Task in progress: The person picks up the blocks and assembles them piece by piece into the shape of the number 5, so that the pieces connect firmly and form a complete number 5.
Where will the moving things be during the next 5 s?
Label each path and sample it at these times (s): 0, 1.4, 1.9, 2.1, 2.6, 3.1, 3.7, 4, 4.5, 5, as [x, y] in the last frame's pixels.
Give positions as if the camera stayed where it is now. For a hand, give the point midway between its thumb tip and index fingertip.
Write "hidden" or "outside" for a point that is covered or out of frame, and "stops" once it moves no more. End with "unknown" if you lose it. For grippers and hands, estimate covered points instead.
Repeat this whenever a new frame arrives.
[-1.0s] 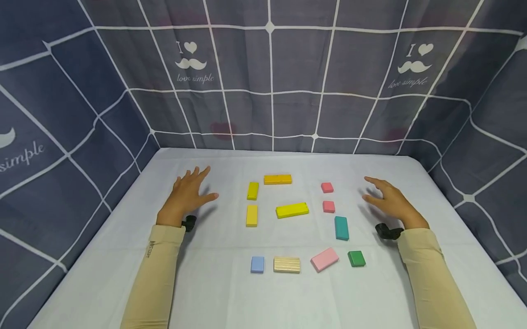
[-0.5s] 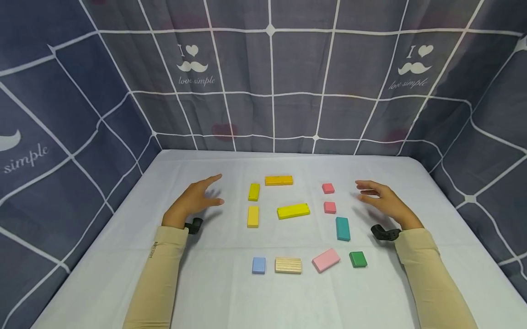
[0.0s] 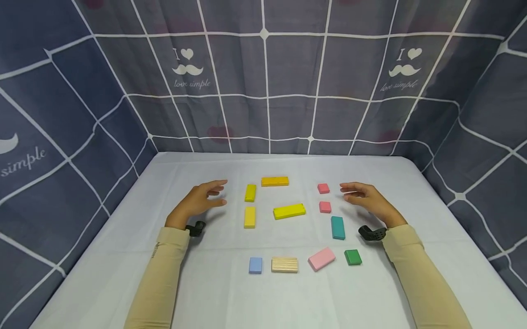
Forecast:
left hand: [223, 193] [238, 195] [243, 194] stops
right hand: [343, 193] [330, 191] [324, 189] [323, 188] [319, 188] [316, 189] [306, 187] [301, 186] [296, 184] [291, 181]

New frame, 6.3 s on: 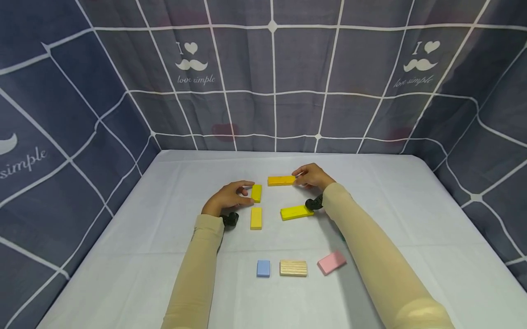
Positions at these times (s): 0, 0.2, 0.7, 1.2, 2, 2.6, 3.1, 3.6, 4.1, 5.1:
long orange block: [282, 180] [284, 181] [289, 182] [294, 183] stops
short bright yellow block: [256, 193] [256, 193] [257, 193] [257, 193] [257, 193] [257, 193] [257, 193] [258, 191] [264, 189] [273, 189]
left hand: [251, 194] [252, 194] [252, 194] [251, 194] [252, 194] [251, 194] [251, 193] [252, 192] [258, 191] [268, 189]
right hand: [292, 180] [294, 181] [299, 182] [306, 183] stops

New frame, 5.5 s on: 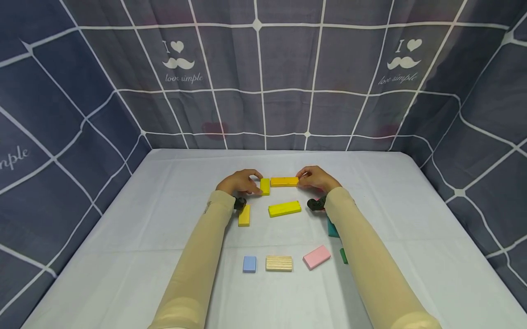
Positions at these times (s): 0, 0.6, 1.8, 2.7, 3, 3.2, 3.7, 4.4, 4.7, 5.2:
small pink square block: hidden hidden hidden [321, 185] [321, 185] [321, 185] [321, 185] [320, 183] [317, 183] [311, 182]
right hand: [296, 182] [296, 182] [299, 173] [322, 172] [324, 177] [325, 181] [325, 186] [323, 184] [320, 182] [314, 182]

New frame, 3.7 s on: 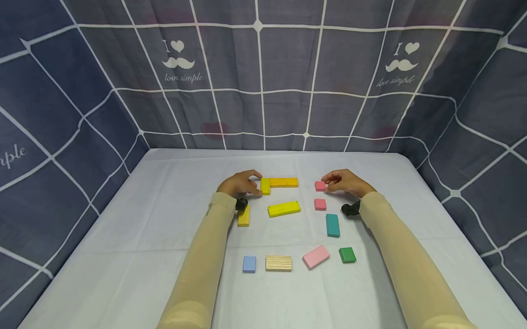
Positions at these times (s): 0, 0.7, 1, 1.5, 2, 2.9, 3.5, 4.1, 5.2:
small pink square block: [320, 186] [318, 184] [316, 183] [310, 182] [306, 182] [303, 182] stops
right hand: [323, 186] [321, 184] [318, 183] [312, 182] [308, 182] [303, 183] [303, 181] [305, 177] [301, 188]

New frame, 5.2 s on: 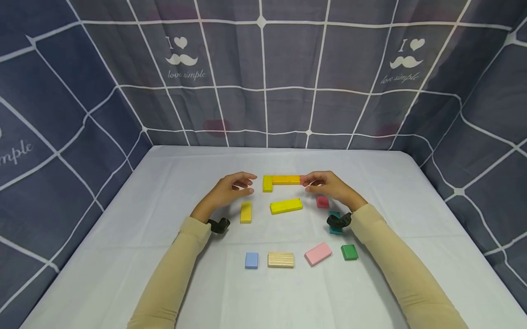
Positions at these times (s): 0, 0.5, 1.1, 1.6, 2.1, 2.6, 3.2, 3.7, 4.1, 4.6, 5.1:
short pale yellow block: [246, 212] [246, 212] [246, 212] [246, 211] [248, 211] [254, 209] [262, 205] [265, 202] stops
left hand: [252, 185] [248, 200] [242, 212] [239, 213] [241, 213] [248, 211] [255, 206] [258, 203] stops
right hand: [303, 186] [302, 197] [300, 202] [299, 205] [299, 205] [300, 204] stops

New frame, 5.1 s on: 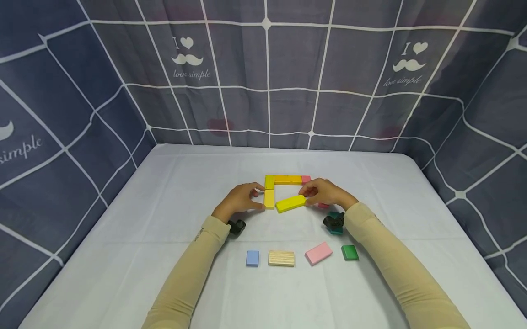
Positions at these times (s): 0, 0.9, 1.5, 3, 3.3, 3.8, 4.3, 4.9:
left hand: [263, 201] [263, 201] [263, 201] [263, 201] [262, 201] [261, 196] [258, 198] [256, 223]
right hand: [302, 201] [301, 200] [301, 201] [323, 185] [328, 186] [331, 194] [330, 199] [328, 202]

